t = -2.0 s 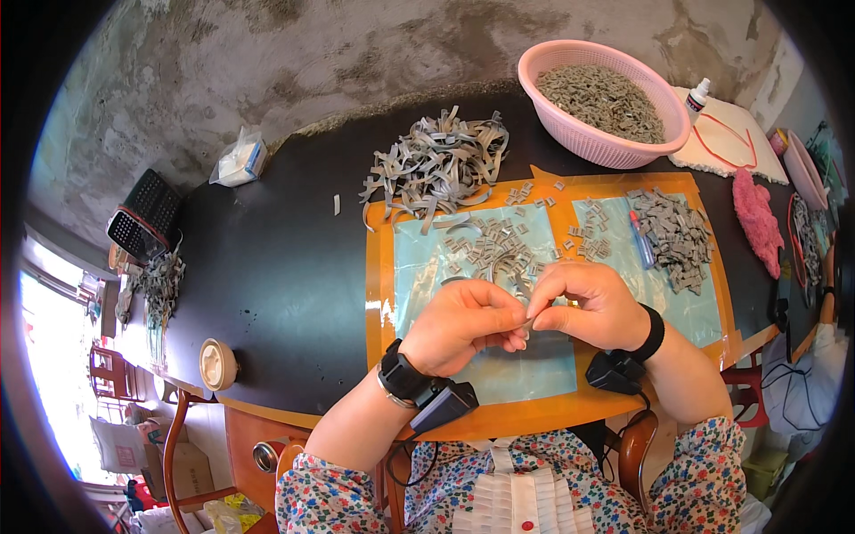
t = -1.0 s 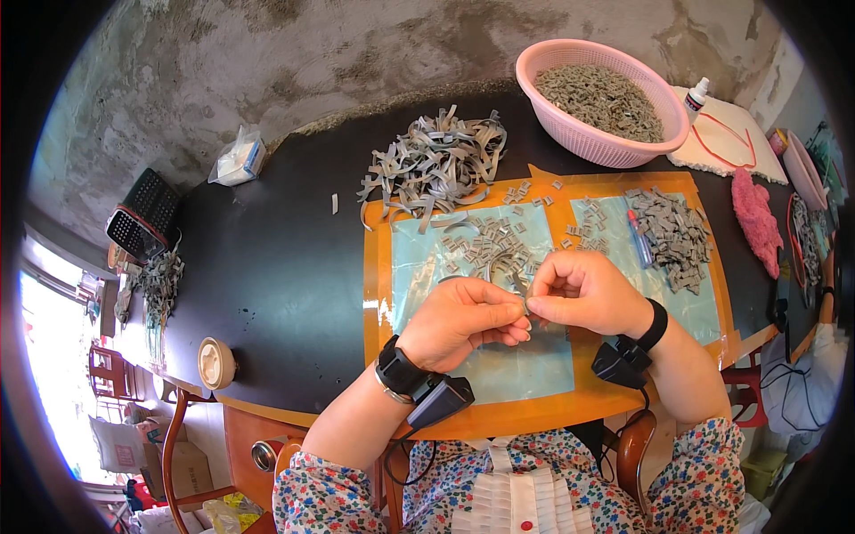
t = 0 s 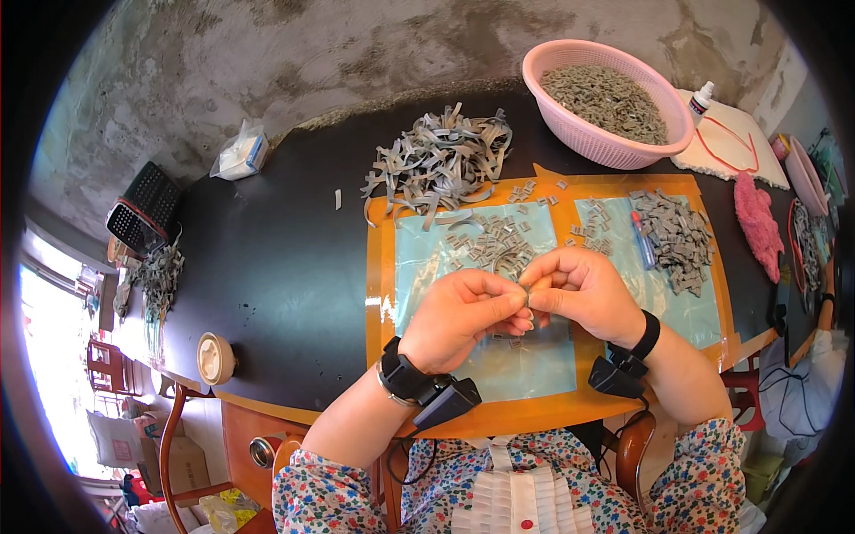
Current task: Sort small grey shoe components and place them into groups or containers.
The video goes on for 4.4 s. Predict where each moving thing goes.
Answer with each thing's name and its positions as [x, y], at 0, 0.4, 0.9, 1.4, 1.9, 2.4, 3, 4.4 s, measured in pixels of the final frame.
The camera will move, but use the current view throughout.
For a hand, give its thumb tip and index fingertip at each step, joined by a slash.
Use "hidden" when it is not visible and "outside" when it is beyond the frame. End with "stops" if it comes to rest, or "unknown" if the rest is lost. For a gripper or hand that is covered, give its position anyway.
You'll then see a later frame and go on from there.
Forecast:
left hand: [515, 299]/[524, 303] [514, 300]/[515, 290] [514, 304]/[518, 297] [516, 300]/[518, 296] [510, 297]/[517, 293] [514, 292]/[516, 283] [514, 297]/[515, 290] [430, 231]/[438, 227]
right hand: [535, 296]/[534, 292] [540, 292]/[538, 289] [536, 305]/[539, 288] [537, 301]/[543, 287] [541, 301]/[547, 288] [541, 305]/[546, 290] [538, 302]/[543, 284] [591, 237]/[582, 229]

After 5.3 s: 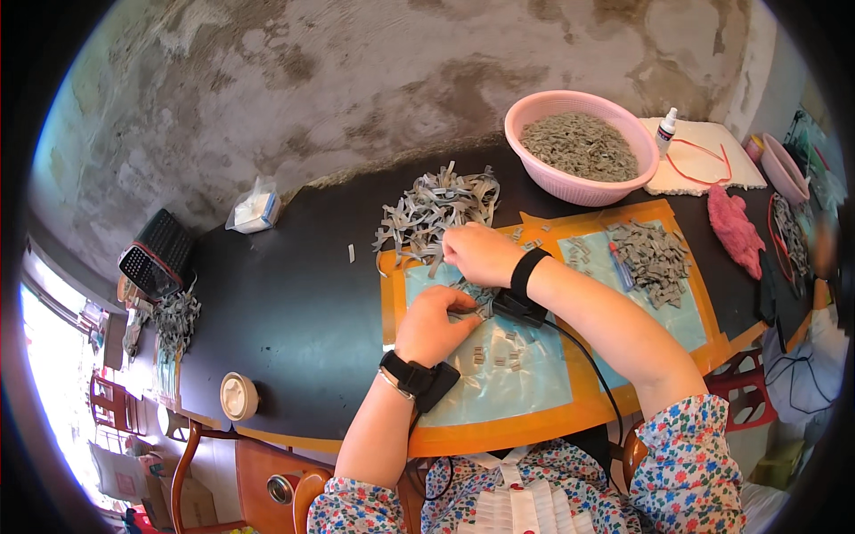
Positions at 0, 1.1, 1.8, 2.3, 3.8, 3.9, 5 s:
grey strap with small metal buckle: hidden [508, 318] [521, 322] [529, 336] [534, 336] [533, 335] [527, 342]
left hand: [472, 319]/[467, 305] [488, 307]/[494, 309] [512, 327]/[512, 318] [525, 348]/[529, 328] [516, 345]/[516, 327] [516, 344]/[516, 328] [524, 356]/[525, 338]
right hand: [452, 261]/[457, 257] [524, 318]/[528, 314] [528, 322]/[524, 322] [540, 335]/[533, 340] [549, 342]/[537, 330] [548, 342]/[538, 331] [541, 348]/[540, 346]

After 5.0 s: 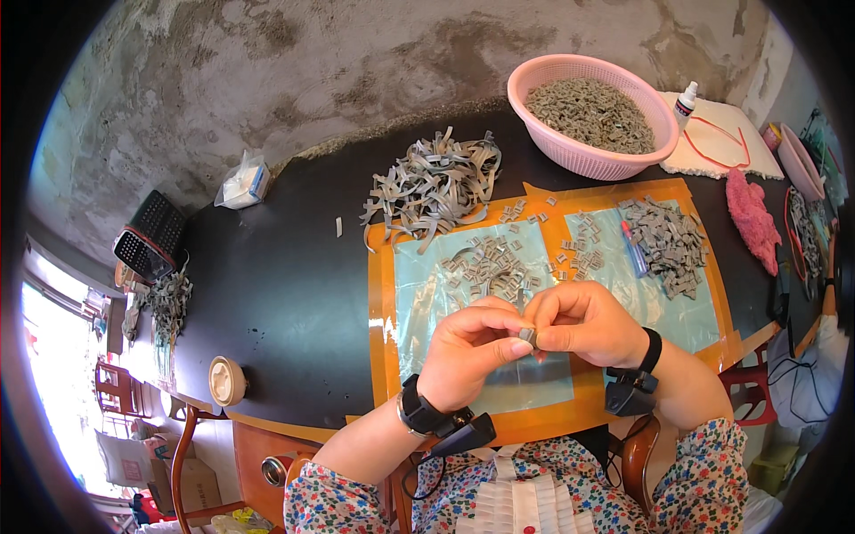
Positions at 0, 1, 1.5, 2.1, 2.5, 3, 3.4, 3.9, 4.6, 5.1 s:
grey strap with small metal buckle: [528, 335] [521, 318] [527, 320] [528, 323] [537, 329] [532, 312] [536, 322] [532, 343] [533, 347] [527, 328]
left hand: [524, 350]/[525, 330] [510, 329]/[506, 311] [511, 331]/[516, 313] [511, 316]/[530, 317] [519, 330]/[534, 336] [516, 326]/[534, 328] [518, 337]/[536, 341] [519, 359]/[521, 336] [520, 345]/[522, 344] [513, 329]/[519, 329]
right hand: [543, 343]/[542, 340] [540, 310]/[530, 309] [538, 318]/[535, 309] [532, 319]/[540, 313] [545, 307]/[546, 305] [538, 313]/[535, 312] [542, 317]/[543, 326] [543, 344]/[538, 342] [547, 349]/[543, 346] [540, 332]/[541, 327]

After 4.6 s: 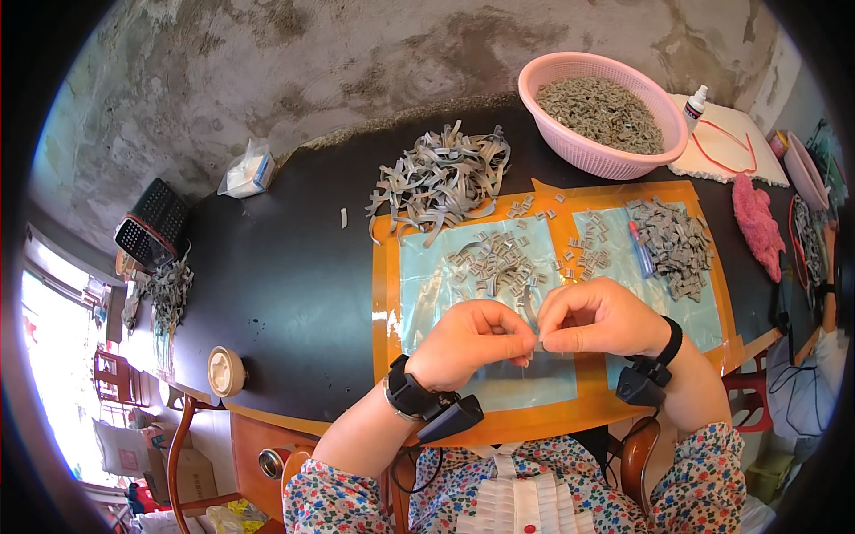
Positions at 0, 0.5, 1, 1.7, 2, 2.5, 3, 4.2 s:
grey strap with small metal buckle: [538, 344] [533, 325] [534, 327] [535, 328] [533, 324] [533, 317] stops
left hand: [526, 342]/[528, 341] [519, 325]/[525, 325] [521, 330]/[525, 329] [519, 327]/[530, 328] [518, 323]/[527, 324] [512, 323]/[517, 314] [516, 322]/[521, 316] [518, 330]/[522, 317]
right hand: [554, 347]/[549, 344] [546, 329]/[547, 324] [547, 329]/[550, 325] [544, 329]/[544, 327] [540, 325]/[539, 318] [542, 317]/[541, 311] [540, 327]/[541, 305] [544, 327]/[546, 312]

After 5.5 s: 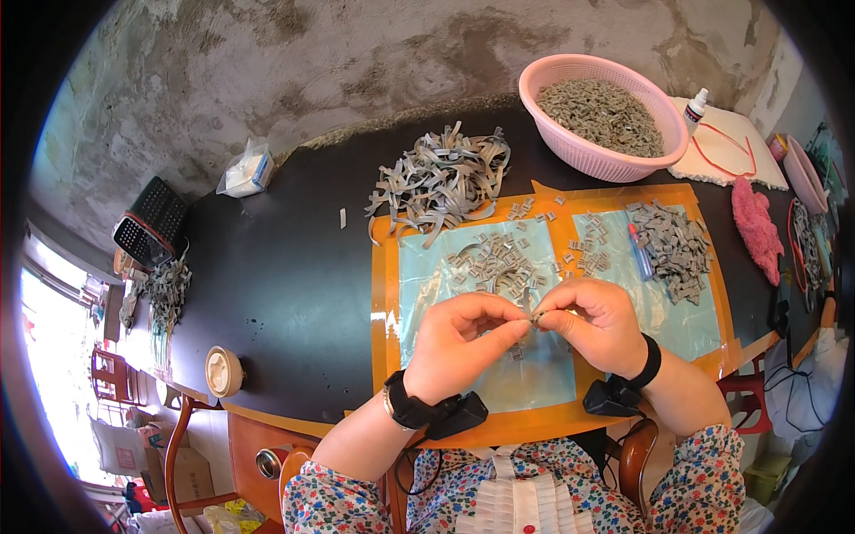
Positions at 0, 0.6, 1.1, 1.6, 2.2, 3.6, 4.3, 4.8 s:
grey strap with small metal buckle: [534, 318] [532, 317] [551, 280] hidden hidden hidden hidden hidden
grey strap with small metal buckle: hidden hidden hidden hidden hidden [519, 289] [514, 297] [525, 314]
left hand: [520, 330]/[520, 320] [511, 320]/[511, 319] [478, 282]/[480, 276] [423, 256]/[426, 236] [454, 276]/[446, 263] [476, 272]/[480, 274] [502, 306]/[502, 300] [522, 331]/[521, 305]
right hand: [544, 324]/[543, 316] [536, 328]/[541, 310] [567, 289]/[571, 275] [634, 242]/[636, 226] [454, 239]/[460, 231] [533, 289]/[513, 275] [529, 299]/[521, 292] [533, 311]/[523, 313]

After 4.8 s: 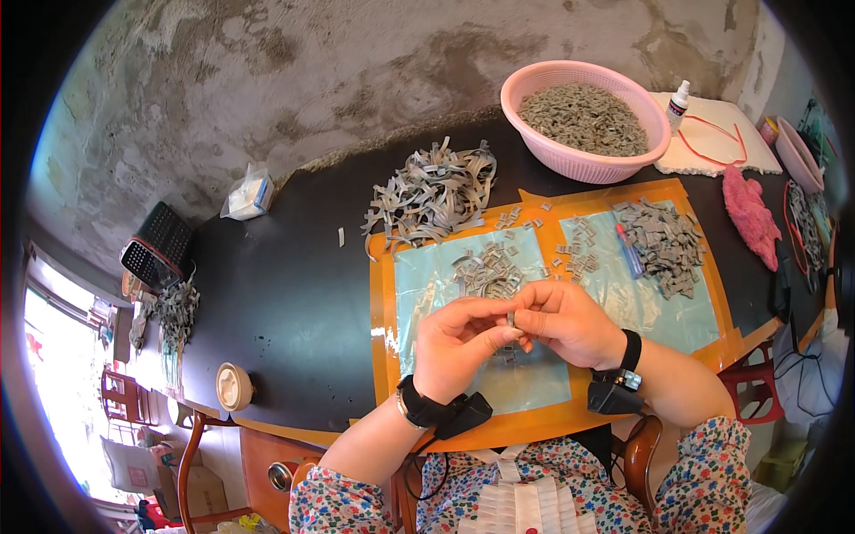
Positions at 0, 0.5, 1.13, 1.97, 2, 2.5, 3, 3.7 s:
grey strap with small metal buckle: [512, 319] [504, 316] [510, 330] [505, 336] [505, 336] [506, 333] stops
left hand: [509, 336]/[507, 311] [500, 330]/[496, 305] [505, 349]/[499, 321] [495, 345]/[492, 322] [495, 346]/[491, 322] [501, 349]/[492, 324] [484, 334]/[490, 317] [498, 343]/[495, 318]
right hand: [518, 316]/[510, 318] [522, 311]/[517, 315] [528, 323]/[522, 333] [523, 327]/[516, 335] [522, 327]/[516, 334] [522, 323]/[517, 331] stops

